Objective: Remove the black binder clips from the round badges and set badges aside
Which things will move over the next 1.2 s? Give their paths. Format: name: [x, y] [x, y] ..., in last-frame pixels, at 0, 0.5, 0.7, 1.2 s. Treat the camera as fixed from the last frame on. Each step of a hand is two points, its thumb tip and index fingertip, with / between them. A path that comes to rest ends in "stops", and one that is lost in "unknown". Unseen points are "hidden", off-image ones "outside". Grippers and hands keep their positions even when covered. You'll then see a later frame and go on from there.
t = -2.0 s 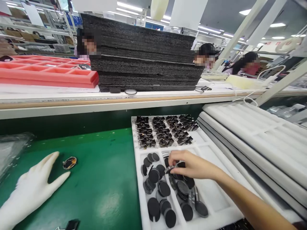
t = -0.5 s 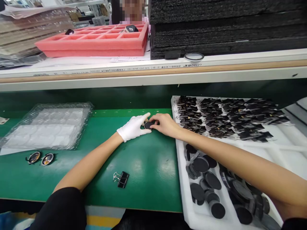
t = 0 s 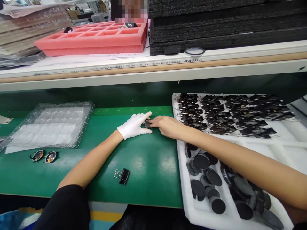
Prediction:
left hand: [164, 130]/[166, 114] [163, 127]/[165, 118] [164, 128]/[164, 121] [160, 126]/[157, 120]
right hand: [173, 124]/[161, 126] [212, 154]/[205, 148] [201, 167]/[194, 160] [146, 164]/[146, 164]

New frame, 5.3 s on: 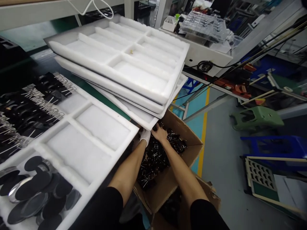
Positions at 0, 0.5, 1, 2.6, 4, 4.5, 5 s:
handful of black binder clips: [153, 132] [156, 132] [165, 145] hidden hidden hidden hidden
right hand: [163, 127]/[168, 122] [166, 129]/[174, 125] [173, 152]/[186, 143] unknown

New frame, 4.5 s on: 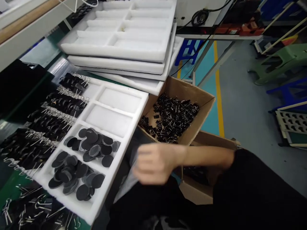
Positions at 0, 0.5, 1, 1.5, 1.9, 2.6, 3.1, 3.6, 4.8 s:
handful of black binder clips: hidden hidden [165, 111] [165, 111] [171, 111] [176, 115] [63, 113] outside hidden
right hand: [151, 172]/[154, 170] [182, 96]/[185, 95] [177, 101]/[182, 100] [174, 103]/[177, 105] [181, 100]/[184, 101] [181, 110]/[187, 105] [29, 145]/[61, 99] outside [3, 217]/[17, 212]

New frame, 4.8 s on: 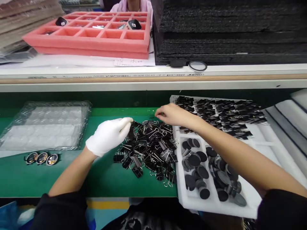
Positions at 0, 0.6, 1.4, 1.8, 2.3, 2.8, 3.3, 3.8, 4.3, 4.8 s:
round badge with orange inside: hidden hidden [141, 121] [140, 121] [139, 122] [138, 123] [137, 119] [165, 123] [215, 143] [257, 117]
black round disc: hidden hidden [141, 120] [140, 120] [139, 121] [138, 122] [137, 119] [165, 121] [215, 141] [257, 116]
black binder clip: hidden hidden hidden [145, 119] [145, 120] [143, 121] [142, 117] [173, 121] [223, 141] hidden
black binder clip: hidden hidden [132, 123] [132, 122] [132, 123] [132, 124] [132, 120] [157, 124] [208, 141] hidden
left hand: [141, 123]/[145, 120] [146, 127]/[145, 125] [149, 110]/[147, 115] [151, 108]/[147, 103] [147, 109]/[144, 106] [143, 108]/[143, 104] [145, 97]/[147, 107] [169, 104]/[165, 115] [210, 136]/[208, 128] [182, 149]/[190, 143]
right hand: [171, 117]/[169, 119] [166, 125]/[167, 127] [159, 119]/[157, 110] [157, 122]/[155, 116] [156, 123]/[154, 118] [154, 123]/[152, 117] [154, 118]/[152, 115] [186, 131]/[186, 129] [243, 148]/[235, 142] [282, 124]/[276, 119]

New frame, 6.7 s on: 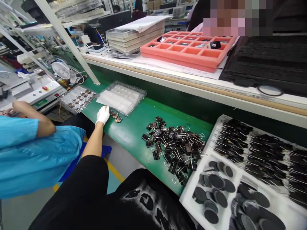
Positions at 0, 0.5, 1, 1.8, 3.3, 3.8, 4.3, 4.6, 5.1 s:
group of round badges: [114, 116] [133, 123] [142, 111] stops
round badge with orange inside: hidden hidden [148, 115] [169, 108] [170, 111] [170, 112] [172, 112] stops
black round disc: hidden hidden hidden [218, 162] [170, 110] [170, 111] [172, 111] stops
black binder clip: hidden hidden hidden hidden [185, 124] [180, 116] [179, 116] stops
left hand: [125, 107]/[122, 105] [151, 130]/[149, 122] [162, 122]/[158, 118] [186, 119]/[180, 111] [184, 110]/[182, 113] [181, 118]/[182, 113] stops

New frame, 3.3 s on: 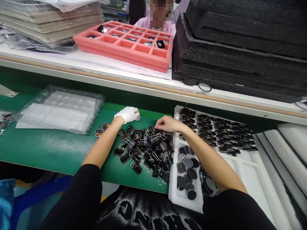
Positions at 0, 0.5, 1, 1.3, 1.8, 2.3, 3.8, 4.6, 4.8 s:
round badge with orange inside: [137, 118] [137, 119] [139, 119] [140, 119] [140, 118] [143, 118] [140, 117] [147, 119] [147, 119]
black round disc: [137, 116] [137, 117] [139, 117] [140, 118] [140, 117] [143, 117] [140, 116] [147, 118] [147, 119]
black binder clip: [156, 128] [149, 120] [148, 120] [145, 119] [146, 119] [147, 118] [134, 114] [142, 118] [143, 118]
left hand: [151, 114]/[150, 116] [150, 122]/[150, 116] [153, 122]/[151, 118] [153, 121]/[150, 117] [151, 120]/[150, 117] [154, 121]/[156, 115] [152, 119]/[153, 109] [155, 121]/[155, 115] [155, 121]/[155, 115]
right hand: [169, 127]/[169, 129] [164, 117]/[164, 120] [163, 107]/[164, 109] [157, 102]/[157, 103] [161, 103]/[161, 104] [164, 103]/[162, 105] [162, 116]/[163, 116] [165, 104]/[165, 104] [165, 104]/[165, 105]

